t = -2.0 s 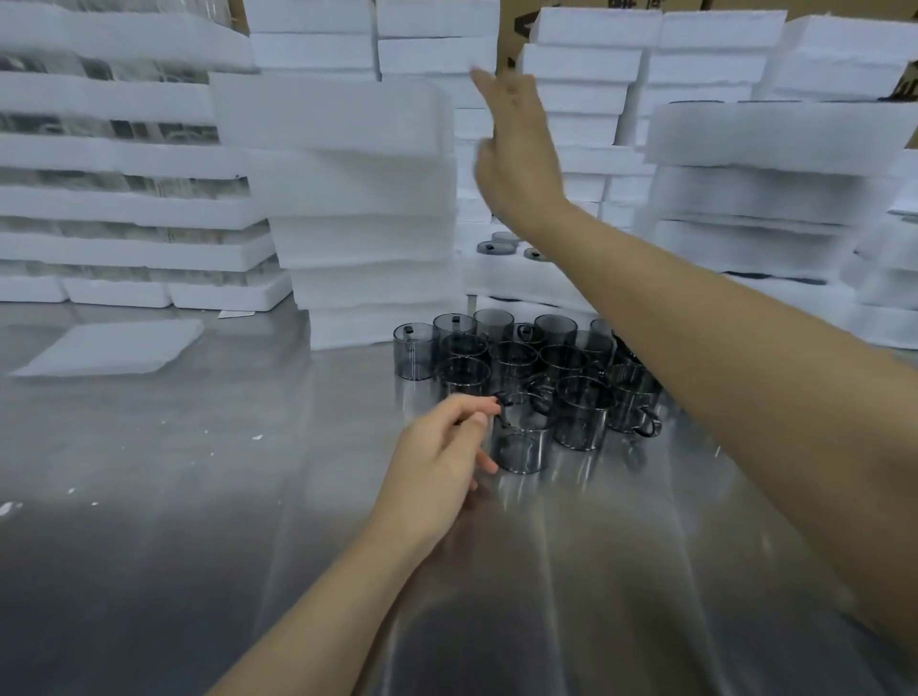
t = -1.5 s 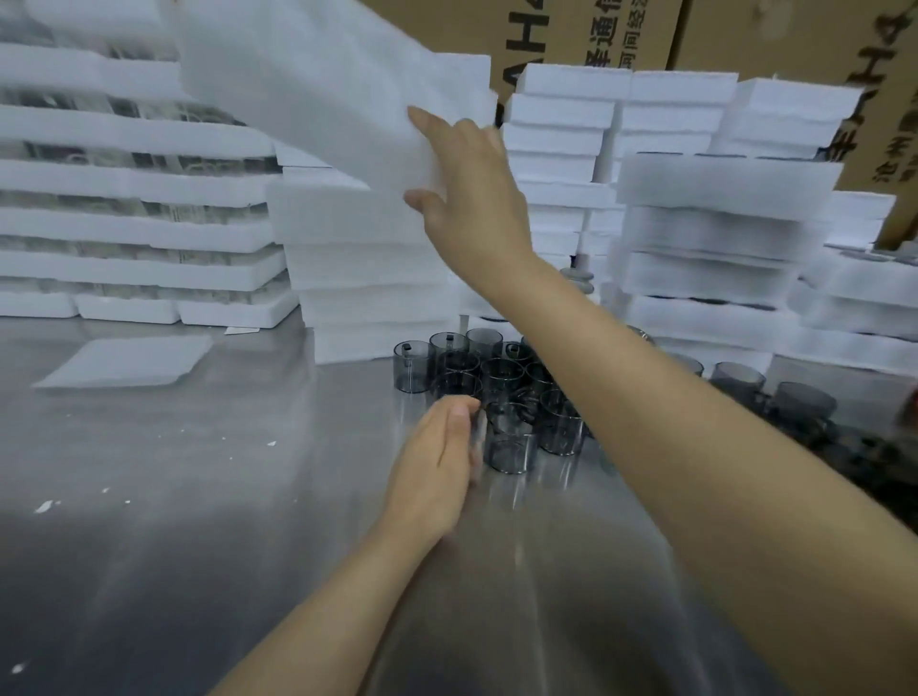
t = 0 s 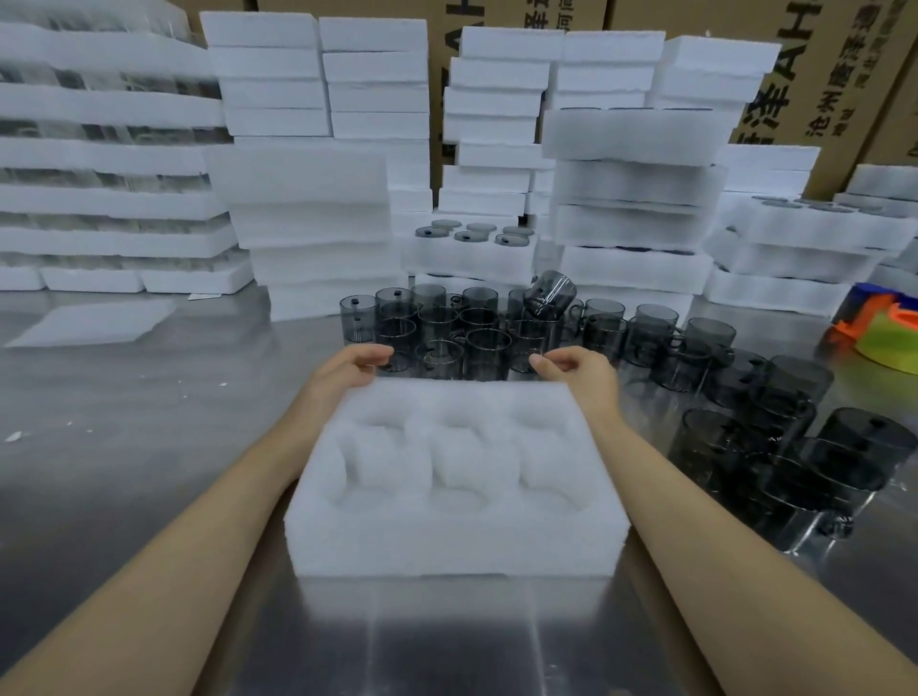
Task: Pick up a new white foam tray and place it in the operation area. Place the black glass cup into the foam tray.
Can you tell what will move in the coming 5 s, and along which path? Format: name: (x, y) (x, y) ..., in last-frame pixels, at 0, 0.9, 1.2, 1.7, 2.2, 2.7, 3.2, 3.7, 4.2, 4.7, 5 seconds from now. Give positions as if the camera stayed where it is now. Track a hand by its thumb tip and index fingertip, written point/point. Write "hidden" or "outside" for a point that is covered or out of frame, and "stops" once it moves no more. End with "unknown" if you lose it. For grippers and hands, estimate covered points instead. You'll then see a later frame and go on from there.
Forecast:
white six-slot foam tray: (459, 474) (451, 474) (471, 466) (500, 456) stops
black glass cup: (528, 346) (528, 346) (573, 301) (425, 340) (422, 335) (417, 348) (419, 375) (418, 401) (430, 404) stops
black glass cup: (706, 445) (706, 445) (706, 445) (706, 445) (706, 445) (706, 445) (706, 445) (706, 445) (706, 445) (647, 411) (635, 398)
left hand: (366, 378)/(392, 354) (374, 383)/(395, 371) (380, 381)/(381, 382) (398, 367)/(406, 341) (424, 372)/(414, 303) (418, 387)/(412, 305) (417, 386)/(423, 334) (427, 400)/(429, 378) (420, 399)/(439, 372) (427, 408)/(447, 374) (430, 408)/(448, 376)
right hand: (532, 355)/(540, 358) (535, 358)/(535, 364) (580, 312)/(576, 302) (460, 352)/(449, 368) (459, 376)/(433, 369) (456, 375)/(435, 314) (441, 387)/(425, 363) (428, 404)/(426, 409) (646, 376)/(657, 391) (602, 370)/(603, 364) (631, 393)/(612, 372)

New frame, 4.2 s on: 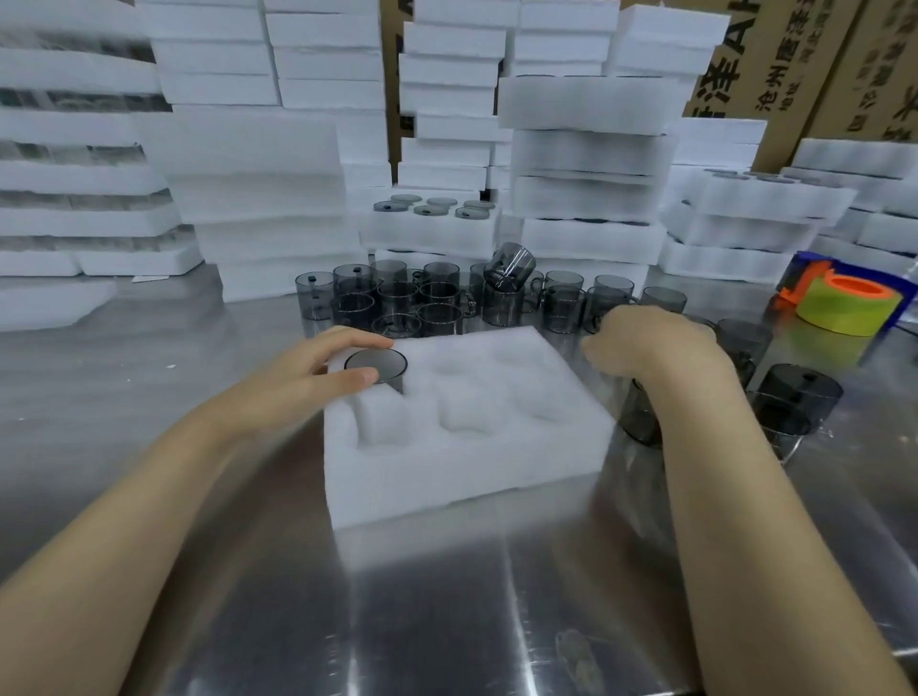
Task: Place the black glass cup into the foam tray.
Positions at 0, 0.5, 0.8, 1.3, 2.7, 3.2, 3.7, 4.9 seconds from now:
black glass cup: (645, 410) (597, 371) (588, 360) (429, 308) (416, 326) (449, 303) (444, 337) (450, 356)
left hand: (376, 370)/(395, 343) (382, 377)/(403, 345) (386, 377)/(405, 346) (407, 377)/(393, 280) (384, 340)/(412, 317) (382, 338)/(408, 331) (382, 338)/(408, 337) (380, 340)/(405, 342)
right hand: (599, 340)/(610, 354) (558, 336)/(560, 332) (587, 358)/(570, 340) (404, 333)/(441, 272) (410, 334)/(420, 279) (449, 286)/(464, 310) (431, 344)/(455, 344) (444, 356)/(448, 334)

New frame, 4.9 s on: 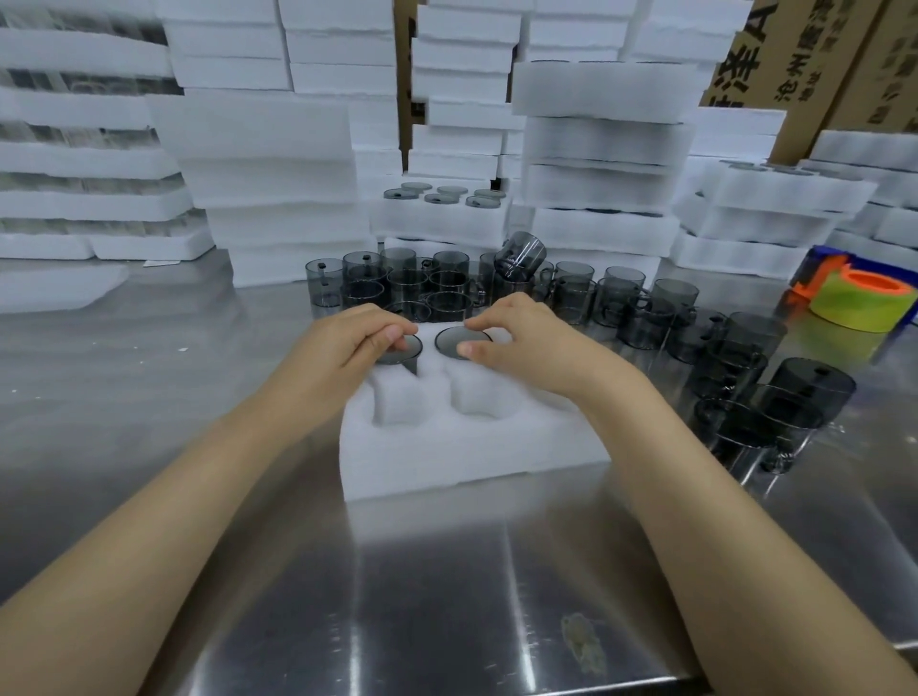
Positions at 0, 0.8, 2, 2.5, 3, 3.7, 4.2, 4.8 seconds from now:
black glass cup: hidden hidden (553, 278) (544, 258) (538, 264) (533, 311) (531, 321) (528, 334)
right hand: (455, 343)/(459, 322) (606, 333)/(625, 344) (572, 231)/(546, 266) (555, 233)/(538, 252) (511, 300)/(540, 226) (511, 314)/(535, 303) (504, 332)/(525, 297) (516, 340)/(524, 319)

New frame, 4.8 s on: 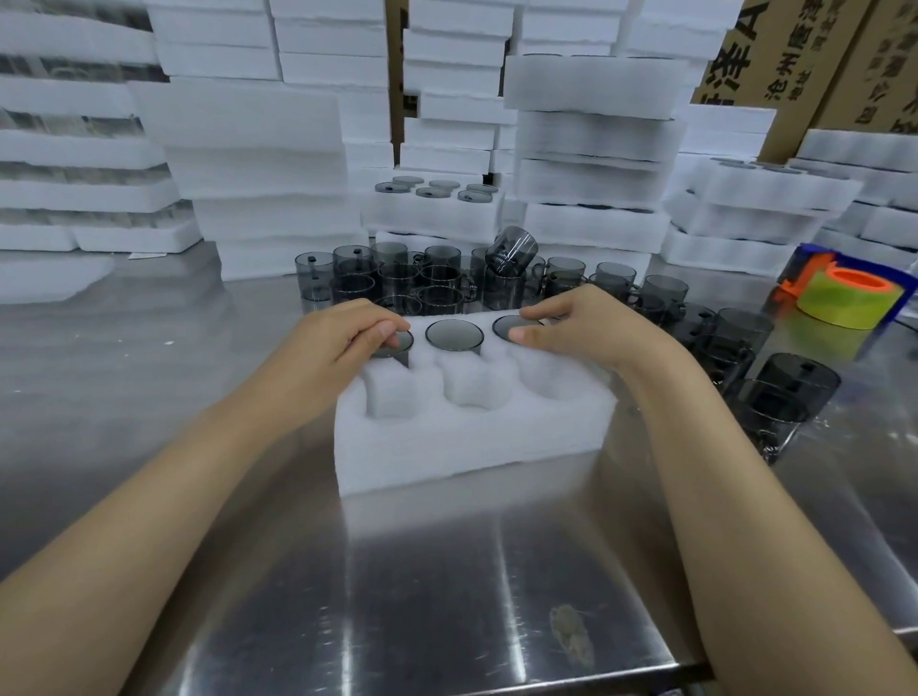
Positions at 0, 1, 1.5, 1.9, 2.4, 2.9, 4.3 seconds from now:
black glass cup: hidden hidden (598, 335) (566, 318) (573, 306) (493, 263) (398, 330)
black glass cup: (795, 387) (790, 377) (735, 335) stops
left hand: (385, 322)/(407, 333) (387, 323)/(408, 332) (386, 323)/(408, 333) (387, 321)/(406, 335) (388, 323)/(404, 338) (401, 339)/(416, 295) (420, 370)/(412, 257)
right hand: (505, 334)/(513, 313) (662, 358)/(685, 347) (571, 338)/(589, 313) (542, 323)/(546, 333) (543, 315)/(545, 314) (477, 306)/(497, 209) (439, 302)/(419, 271)

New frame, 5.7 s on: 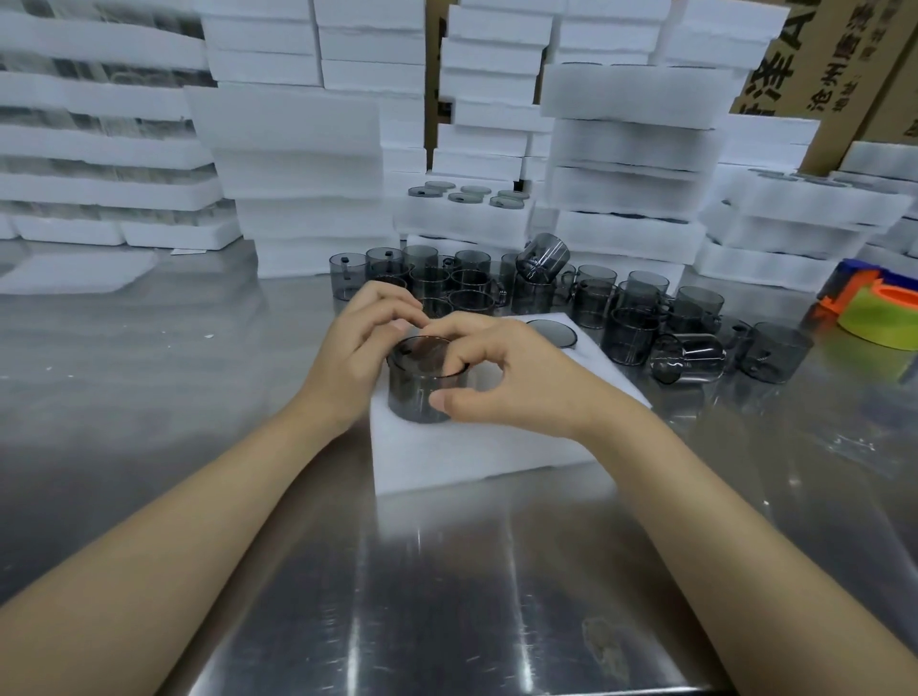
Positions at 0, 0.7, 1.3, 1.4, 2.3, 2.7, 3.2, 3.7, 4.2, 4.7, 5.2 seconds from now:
black glass cup: (426, 379) (427, 392) stops
black glass cup: (687, 359) (687, 359) (687, 359) (687, 359) (687, 346) (717, 309) (501, 291) (503, 304) (513, 311) (514, 357) (519, 369)
left hand: (408, 323)/(435, 321) (404, 336)/(436, 326) (398, 338)/(436, 326) (396, 341)/(432, 324) (397, 338)/(434, 324) (398, 336)/(435, 327) (396, 332)/(429, 307) (394, 325)/(425, 298) stops
right hand: (428, 405)/(441, 407) (416, 421)/(405, 375) (415, 391)/(416, 376) (474, 315)/(471, 319) (664, 352)/(686, 332) (699, 285)/(716, 299) (503, 281)/(491, 261) (504, 281)/(484, 276) (515, 283)/(490, 300) (520, 325)/(536, 339) (512, 340)/(534, 353)

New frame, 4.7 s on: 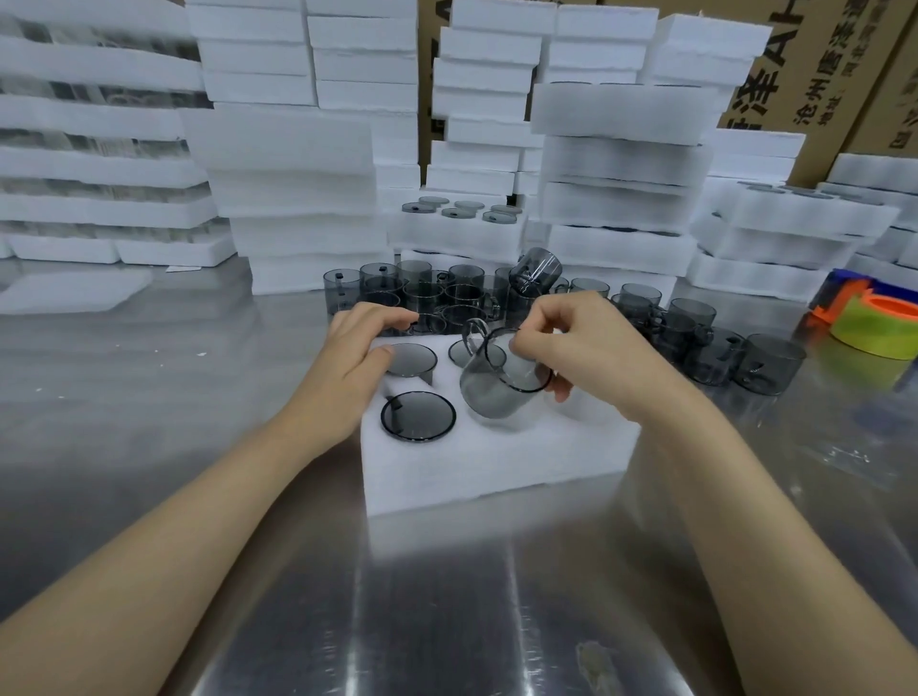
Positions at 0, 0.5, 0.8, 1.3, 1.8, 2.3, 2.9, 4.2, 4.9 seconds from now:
black glass cup: (505, 375) (511, 387) (507, 393) (502, 403) stops
black glass cup: hidden hidden hidden hidden hidden (618, 353) (554, 286) (585, 368) (581, 386)
left hand: (387, 343)/(418, 316) (386, 342)/(418, 316) (386, 342)/(417, 317) (387, 345)/(421, 327) (386, 346)/(421, 329) (387, 346)/(420, 328) (387, 346)/(421, 333) (389, 346)/(426, 347) (390, 345)/(425, 349)
right hand: (512, 342)/(527, 356) (503, 357)/(526, 370) (483, 342)/(493, 358) (467, 397)/(488, 388) (486, 366)/(502, 371) (613, 366)/(614, 360) (578, 266)/(556, 305) (572, 335)/(546, 341) (562, 395)/(556, 357)

